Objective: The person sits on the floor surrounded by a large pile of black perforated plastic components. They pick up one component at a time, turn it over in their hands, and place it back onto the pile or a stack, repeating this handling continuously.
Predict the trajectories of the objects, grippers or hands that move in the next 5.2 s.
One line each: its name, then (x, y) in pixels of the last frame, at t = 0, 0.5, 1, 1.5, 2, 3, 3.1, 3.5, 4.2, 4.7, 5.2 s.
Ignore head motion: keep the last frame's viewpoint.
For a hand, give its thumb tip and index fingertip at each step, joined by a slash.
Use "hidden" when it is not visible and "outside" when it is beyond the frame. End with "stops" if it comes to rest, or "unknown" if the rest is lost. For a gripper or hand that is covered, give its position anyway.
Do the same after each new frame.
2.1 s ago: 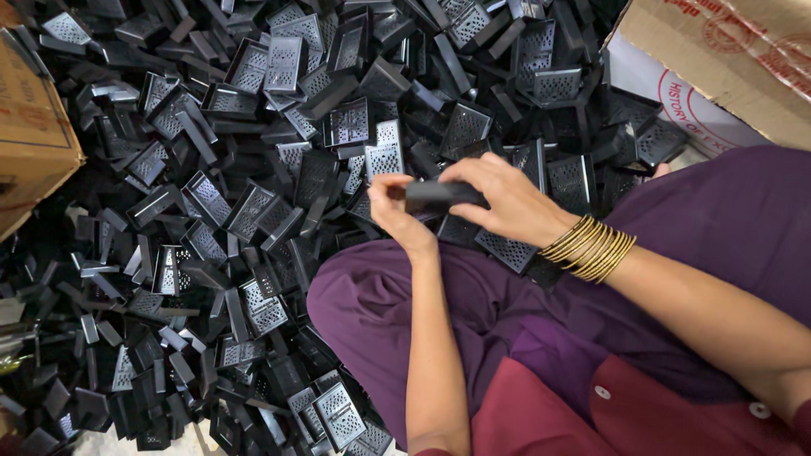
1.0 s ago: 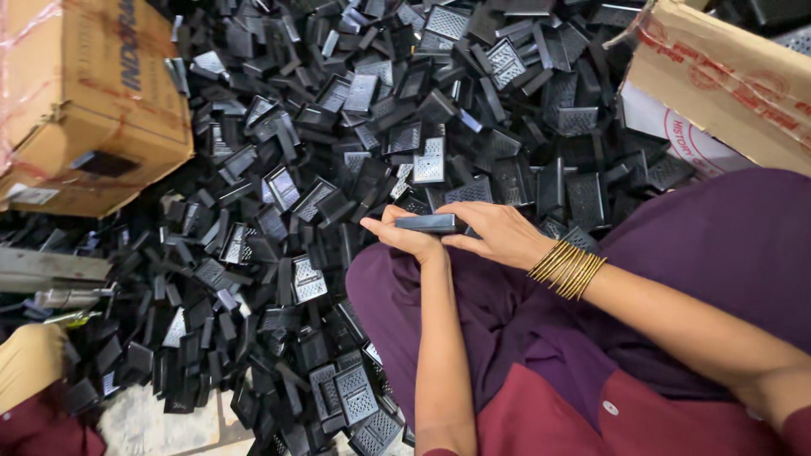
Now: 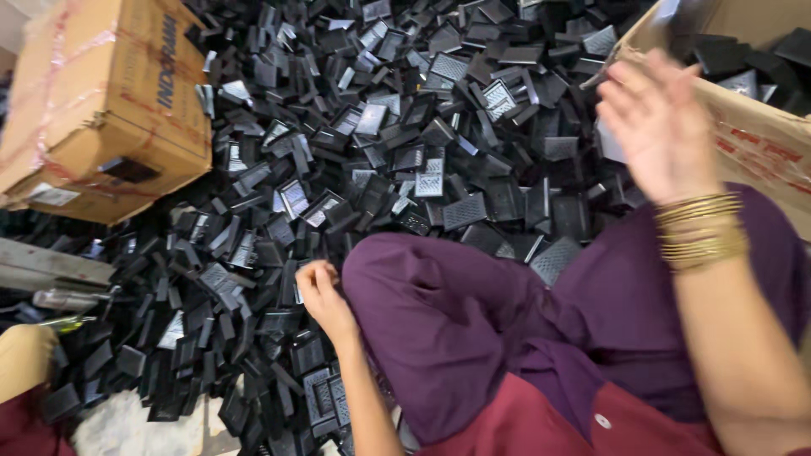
black plastic case half: hidden hidden hidden hidden hidden (512, 271) (507, 277) (488, 178) (478, 194) (484, 183) (486, 190)
black perforated plastic case half: hidden hidden hidden hidden hidden hidden hidden (365, 181) (471, 208) (477, 188) (481, 193)
left hand: (327, 263)/(330, 262) (451, 281)/(448, 272) (463, 276)/(462, 258) (468, 255)/(472, 229) (428, 216)/(429, 179) (320, 245)/(310, 247) (325, 240)/(314, 243) (337, 195)/(339, 189) (453, 185)/(473, 170) (456, 182)/(469, 167) (460, 186)/(472, 171)
right hand: (694, 74)/(651, 63) (636, 56)/(609, 62) (566, 95)/(552, 96) (542, 123)/(526, 123) (542, 210)/(527, 184) (508, 260)/(496, 255) (498, 275)/(487, 265) (504, 172)/(498, 156) (484, 199)/(488, 183) (484, 194)/(484, 151) (486, 197)/(479, 161)

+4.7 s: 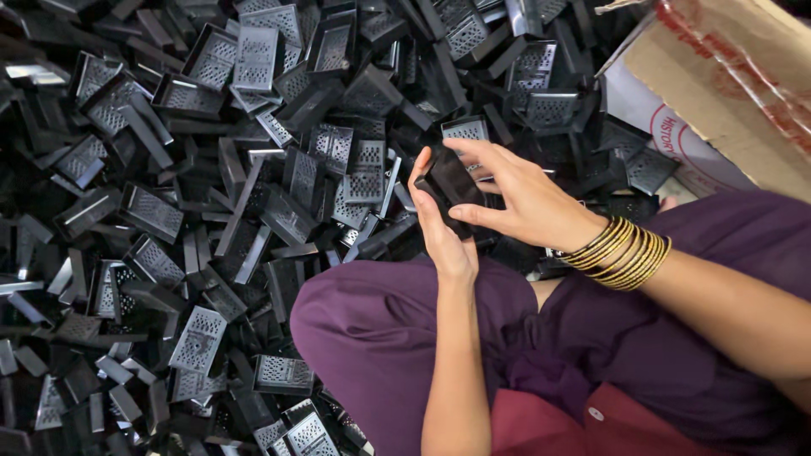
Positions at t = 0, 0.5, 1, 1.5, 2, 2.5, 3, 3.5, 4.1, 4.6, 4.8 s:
black plastic case half: (451, 190) (455, 198) (453, 203) (450, 206) (446, 202) (428, 227) (412, 244) (411, 256) (440, 221) (441, 208) (460, 125)
black perforated plastic case half: (442, 199) (447, 204) (447, 208) (444, 211) (441, 206) (427, 233) (412, 248) (412, 249) (440, 226) (441, 212) (456, 129)
left hand: (410, 192)/(425, 153) (415, 193)/(428, 155) (418, 196)/(428, 159) (416, 199)/(423, 160) (412, 197)/(417, 161) (359, 222)/(394, 224) (330, 248)/(385, 244) (326, 299)/(387, 246) (376, 203)/(408, 214) (418, 192)/(410, 218) (378, 200)/(392, 183)
right hand: (456, 217)/(449, 141) (458, 222)/(443, 157) (458, 226)/(440, 164) (454, 232)/(435, 167) (453, 232)/(430, 170) (456, 242)/(443, 218) (446, 261)/(434, 239) (445, 288)/(418, 224) (455, 241)/(445, 205) (461, 222)/(449, 189) (502, 154)/(504, 123)

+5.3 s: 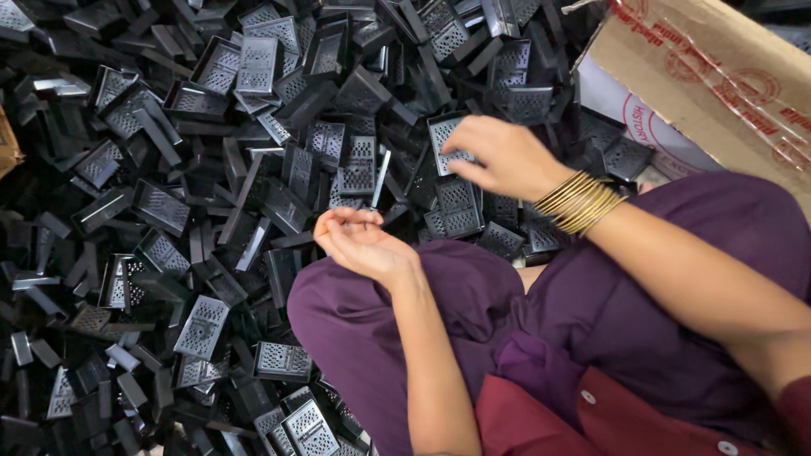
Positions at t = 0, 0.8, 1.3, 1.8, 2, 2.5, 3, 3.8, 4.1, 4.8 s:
black plastic case half: hidden (442, 225) (448, 272) (453, 106) (432, 145) (419, 157) (426, 165) (421, 183) (399, 206) (594, 12)
black perforated plastic case half: hidden hidden hidden (377, 137) (397, 159) (410, 165) (417, 170) (418, 187) (399, 210) (595, 15)
left hand: (329, 221)/(333, 216) (378, 196)/(366, 173) (317, 125)/(300, 107) (373, 170)/(355, 162) (414, 178)/(374, 130) (395, 154)/(363, 117) (399, 153)/(376, 118) (336, 171)/(376, 164) (292, 203)/(347, 204) (298, 152)/(315, 154)
right hand: (454, 165)/(448, 144) (464, 242)/(445, 210) (481, 290)/(452, 256) (462, 154)/(457, 89) (449, 176)/(435, 109) (431, 188)/(418, 116) (430, 200)/(416, 116) (434, 202)/(424, 169) (421, 229)/(407, 200) (530, 83)/(530, 42)

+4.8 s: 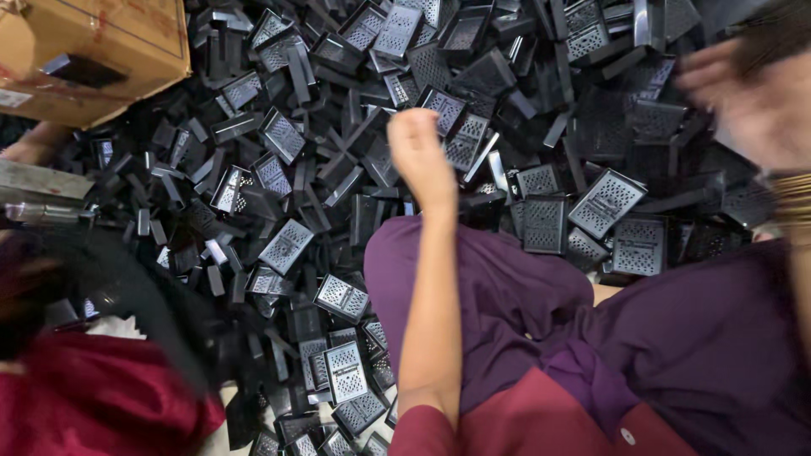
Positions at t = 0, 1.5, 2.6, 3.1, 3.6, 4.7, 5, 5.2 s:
black perforated plastic case half: hidden (479, 149) (522, 158) (522, 155) (521, 158) (489, 183) (737, 16) hidden
black plastic case half: hidden (544, 94) (535, 149) (531, 149) (530, 154) (490, 179) (739, 11) hidden
left hand: (419, 114)/(431, 120) (442, 121)/(484, 98) (501, 134)/(499, 98) (497, 135)/(496, 98) (497, 128)/(500, 92) (391, 158)/(443, 169) (385, 153)/(426, 126) (368, 151)/(408, 131)
right hand: (672, 97)/(684, 57) (560, 110)/(570, 98) (531, 171)/(545, 101) (526, 177)/(536, 108) (520, 184)/(529, 115) (513, 202)/(514, 177) (724, 43)/(724, 28) (732, 31)/(732, 11)

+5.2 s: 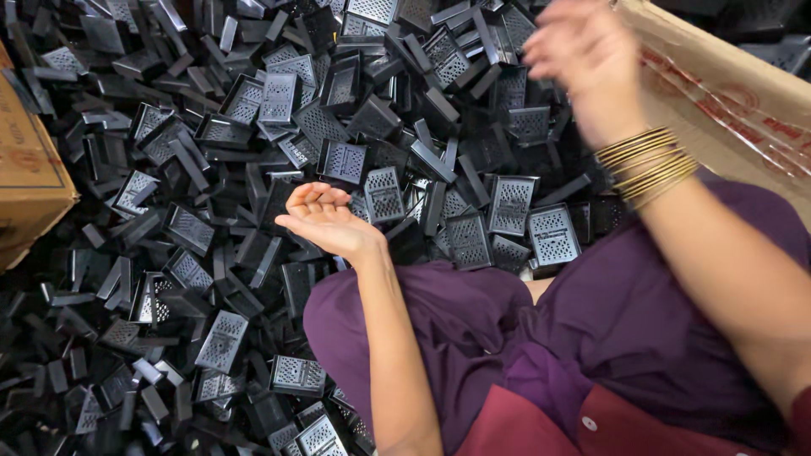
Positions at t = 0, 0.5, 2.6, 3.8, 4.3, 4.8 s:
black plastic case half: hidden hidden (309, 217) (417, 178) (434, 182) (433, 178)
left hand: (274, 221)/(310, 190) (383, 158)/(402, 158) (272, 247)/(280, 208) (412, 153)/(417, 135) (400, 160)/(419, 129) (394, 163)/(412, 132)
right hand: (547, 44)/(541, 27) (451, 138)/(447, 132) (324, 126)/(329, 101) (459, 199)/(458, 140) (444, 198)/(442, 138) (445, 204)/(439, 131)

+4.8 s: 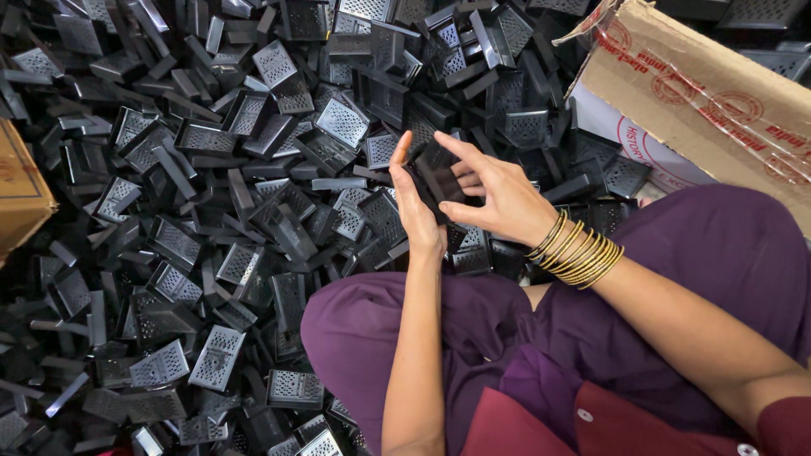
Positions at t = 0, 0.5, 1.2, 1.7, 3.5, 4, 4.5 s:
black plastic case half: (440, 177) (440, 180) (443, 182) (421, 183) hidden hidden hidden
black perforated plastic case half: hidden hidden hidden hidden hidden (406, 206) (389, 249)
left hand: (392, 170)/(409, 137) (397, 167)/(411, 134) (403, 175)/(407, 137) (355, 185)/(382, 152) unknown
right hand: (446, 212)/(438, 137) (448, 214)/(434, 144) (444, 216)/(431, 150) (440, 209)/(438, 140) (489, 283)/(477, 294) (418, 238)/(405, 252) (411, 265)/(413, 292)

